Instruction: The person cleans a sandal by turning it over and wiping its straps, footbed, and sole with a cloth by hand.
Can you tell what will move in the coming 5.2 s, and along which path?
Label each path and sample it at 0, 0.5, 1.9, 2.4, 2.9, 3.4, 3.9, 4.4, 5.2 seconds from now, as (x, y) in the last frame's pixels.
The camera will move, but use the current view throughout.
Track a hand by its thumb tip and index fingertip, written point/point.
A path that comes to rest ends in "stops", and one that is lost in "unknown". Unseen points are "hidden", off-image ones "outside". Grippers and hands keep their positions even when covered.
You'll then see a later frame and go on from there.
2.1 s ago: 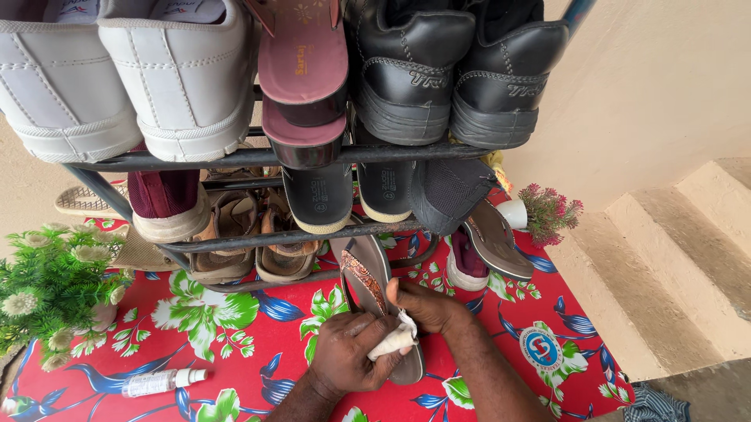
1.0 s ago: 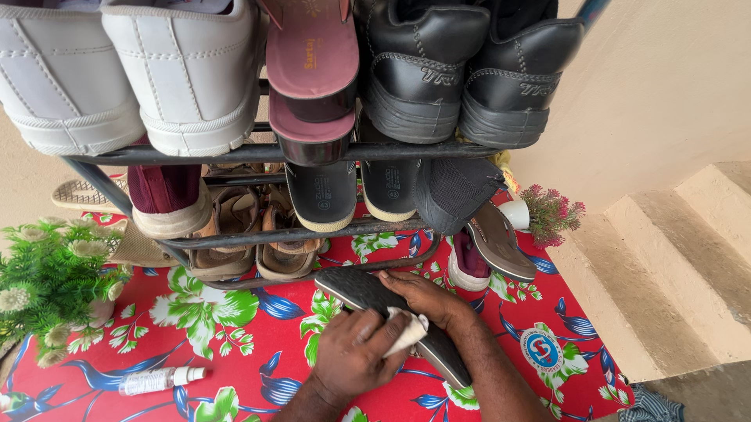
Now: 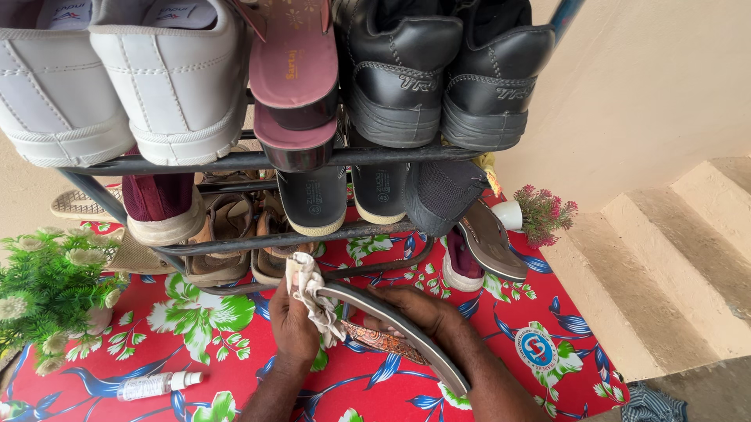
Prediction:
brown flip-flop with orange patterned strap: (393, 329) (384, 325) (390, 317) (393, 305) (395, 303) (387, 297) (396, 301) (395, 301) (385, 319)
white wiping cloth: (312, 297) (307, 291) (371, 301) (405, 346) (366, 305) (413, 346) (386, 311) (441, 380) (342, 300)
left hand: (298, 283)/(316, 270) (329, 284)/(331, 285) (380, 316)/(371, 290) (407, 371)/(415, 354) (373, 310)/(356, 305) (416, 375)/(415, 352) (386, 335)/(380, 310) (423, 414)/(436, 392) (350, 302)/(337, 290)
right hand: (374, 284)/(359, 312) (383, 276)/(361, 296) (395, 266)/(362, 293) (406, 260)/(379, 270) (416, 248)/(380, 264) (392, 260)/(372, 263) (400, 268)/(384, 269) (398, 265)/(380, 264) (377, 301)/(367, 299)

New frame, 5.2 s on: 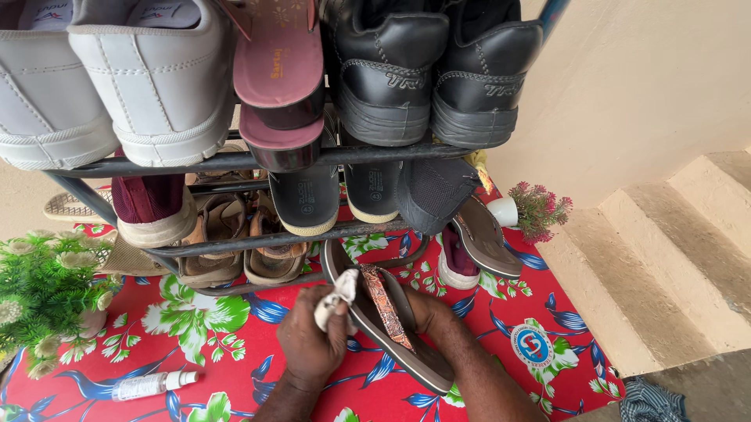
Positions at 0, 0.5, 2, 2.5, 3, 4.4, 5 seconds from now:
brown flip-flop with orange patterned strap: (381, 318) (377, 316) (442, 342) (400, 331) (393, 331) (589, 342) (548, 263)
white wiping cloth: (337, 299) (345, 325) (300, 330) (272, 323) (286, 312) (336, 286) (336, 286)
left hand: (345, 301)/(332, 289) (330, 291)/(335, 279) (424, 394)/(401, 350) (336, 305)/(321, 286) (323, 324)/(315, 300) (418, 365)/(393, 350) (408, 342)/(389, 346)
right hand: (374, 300)/(364, 297) (373, 291)/(363, 292) (448, 318)/(422, 284) (417, 291)/(414, 300) (404, 294)/(402, 302) (559, 311)/(541, 317) (579, 243)/(576, 224)

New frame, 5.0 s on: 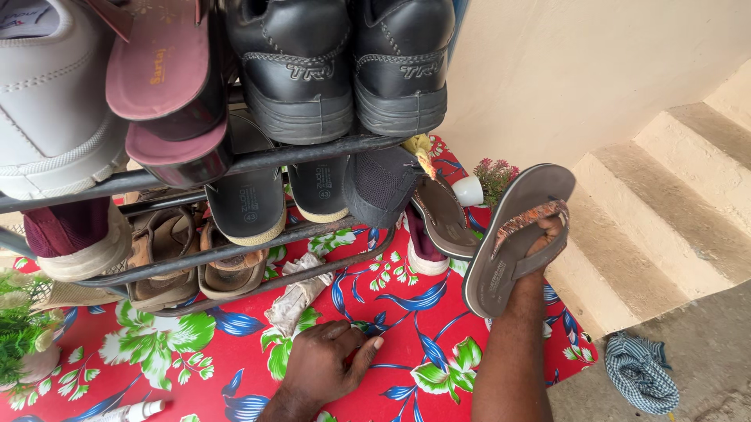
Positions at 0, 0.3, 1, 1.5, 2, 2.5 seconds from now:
brown flip-flop with orange patterned strap: (519, 240) (502, 237) (481, 238) (459, 217) (446, 211) (448, 211)
left hand: (378, 343)/(360, 349) (379, 344)/(370, 336) (465, 328)/(481, 294) (454, 292)/(472, 256) (439, 278)/(453, 231) (384, 302)/(388, 285)
right hand: (545, 217)/(540, 199) (518, 210)/(506, 205) (496, 212)/(478, 207) (486, 206)/(470, 191) (481, 197)/(468, 191) (538, 204)/(518, 209)

